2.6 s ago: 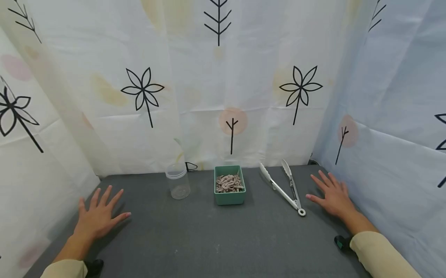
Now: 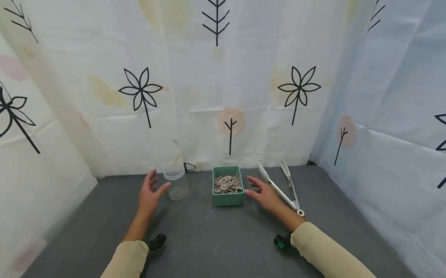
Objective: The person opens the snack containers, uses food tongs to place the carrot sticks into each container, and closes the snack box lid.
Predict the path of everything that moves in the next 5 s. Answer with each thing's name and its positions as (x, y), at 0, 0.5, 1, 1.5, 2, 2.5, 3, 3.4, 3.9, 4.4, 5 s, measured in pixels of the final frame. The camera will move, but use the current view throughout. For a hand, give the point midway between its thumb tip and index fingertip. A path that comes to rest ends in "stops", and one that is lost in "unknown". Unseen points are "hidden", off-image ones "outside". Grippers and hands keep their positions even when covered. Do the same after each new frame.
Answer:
clear plastic jar: (177, 186) (177, 186) (177, 185) (177, 185) (181, 187) (188, 187) (195, 188) (200, 189) stops
round clear plastic lid: (174, 171) (174, 171) (173, 171) (175, 171) (177, 172) (184, 173) (193, 175) (198, 176) stops
left hand: (160, 177) (169, 174) (171, 174) (173, 176) (177, 177) (184, 178) (193, 180) (197, 180) stops
right hand: (245, 185) (241, 185) (240, 185) (240, 186) (240, 186) (240, 185) (240, 186) (240, 186) (240, 186) (239, 184) (229, 171)

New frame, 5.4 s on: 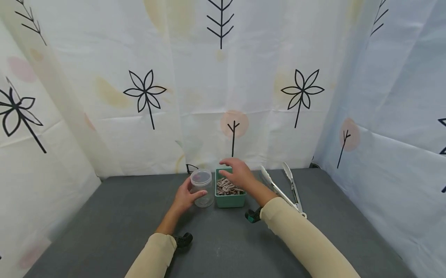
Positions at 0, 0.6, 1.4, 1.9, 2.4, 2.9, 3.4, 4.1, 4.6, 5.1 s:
right hand: (218, 169) (199, 177) (196, 182) (196, 182) (196, 182) (197, 183) (200, 182) (195, 183) (197, 183) (199, 184)

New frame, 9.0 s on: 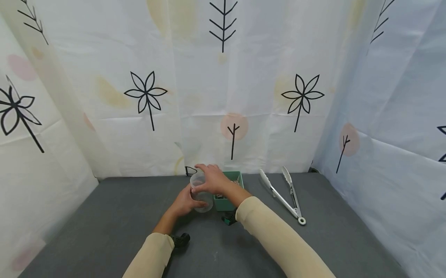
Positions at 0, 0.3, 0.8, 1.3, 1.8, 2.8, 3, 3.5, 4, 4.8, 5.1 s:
round clear plastic lid: (201, 180) (201, 180) (201, 180) (202, 178) (213, 173) (231, 183) (233, 190) (239, 204) (240, 210) (238, 223) (238, 223)
right hand: (191, 178) (191, 178) (193, 179) (198, 179) (208, 176) (228, 188) (231, 194) (236, 208) (237, 216) (234, 228) (235, 229)

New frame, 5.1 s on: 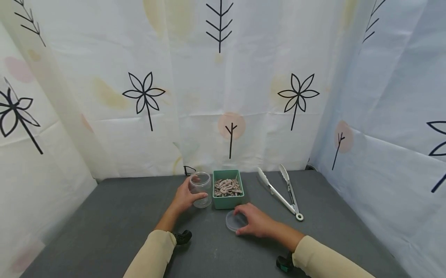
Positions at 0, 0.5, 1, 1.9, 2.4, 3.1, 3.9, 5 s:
white and metal food tongs: (283, 192) (283, 192) (283, 192) (283, 192) (281, 192) (284, 192) (285, 182) (271, 162)
right hand: (234, 226) (240, 227) (257, 213) (280, 192) (287, 198) (292, 199) (299, 184) (282, 153)

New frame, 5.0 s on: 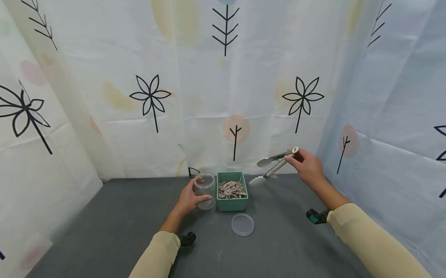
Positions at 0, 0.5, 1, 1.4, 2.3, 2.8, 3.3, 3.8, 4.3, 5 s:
white and metal food tongs: (276, 164) (264, 155) (250, 168) (245, 172) (245, 174) (248, 171) (250, 172) (251, 171) (254, 167) (254, 160)
small bunch of pale snack sticks: hidden hidden hidden hidden hidden hidden hidden (228, 186) (229, 179) (227, 170)
right hand: (286, 155) (275, 143) (259, 154) (252, 159) (243, 171) (248, 168) (250, 168) (250, 167) (252, 164) (252, 157)

